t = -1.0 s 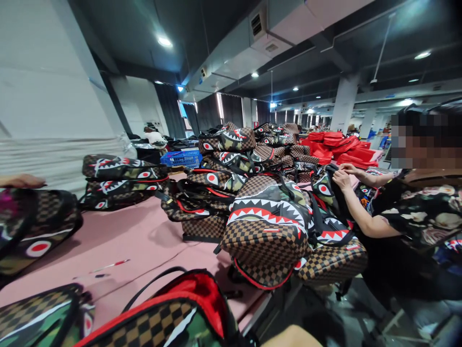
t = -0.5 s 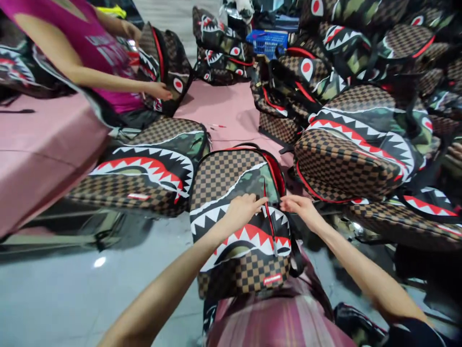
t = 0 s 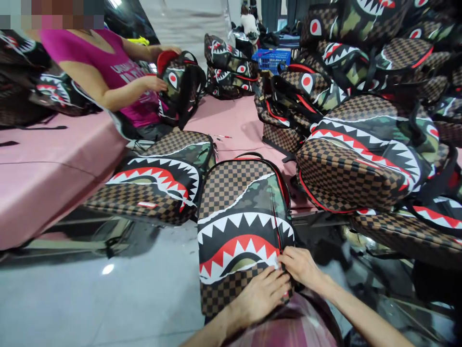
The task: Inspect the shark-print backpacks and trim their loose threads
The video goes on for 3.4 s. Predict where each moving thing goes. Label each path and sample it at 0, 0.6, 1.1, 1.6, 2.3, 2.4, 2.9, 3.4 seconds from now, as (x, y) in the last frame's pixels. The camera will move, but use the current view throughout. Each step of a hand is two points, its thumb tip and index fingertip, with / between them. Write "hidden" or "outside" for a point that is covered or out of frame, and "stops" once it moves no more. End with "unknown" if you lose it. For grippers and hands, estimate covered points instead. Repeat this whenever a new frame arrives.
checkered shark-print backpack with red lining: (244, 236) (247, 227) (246, 229) (249, 230) (256, 233) (250, 234) (258, 244) (254, 242)
small dark thread snips: hidden hidden hidden hidden (310, 253) (304, 257) (249, 205) (267, 207)
left hand: (284, 301)/(291, 287) (267, 262)/(277, 257) (240, 158)/(238, 157) (241, 301)/(248, 294) unknown
right hand: (284, 258)/(278, 260) (288, 187)/(284, 182) (293, 203)/(288, 200) unknown

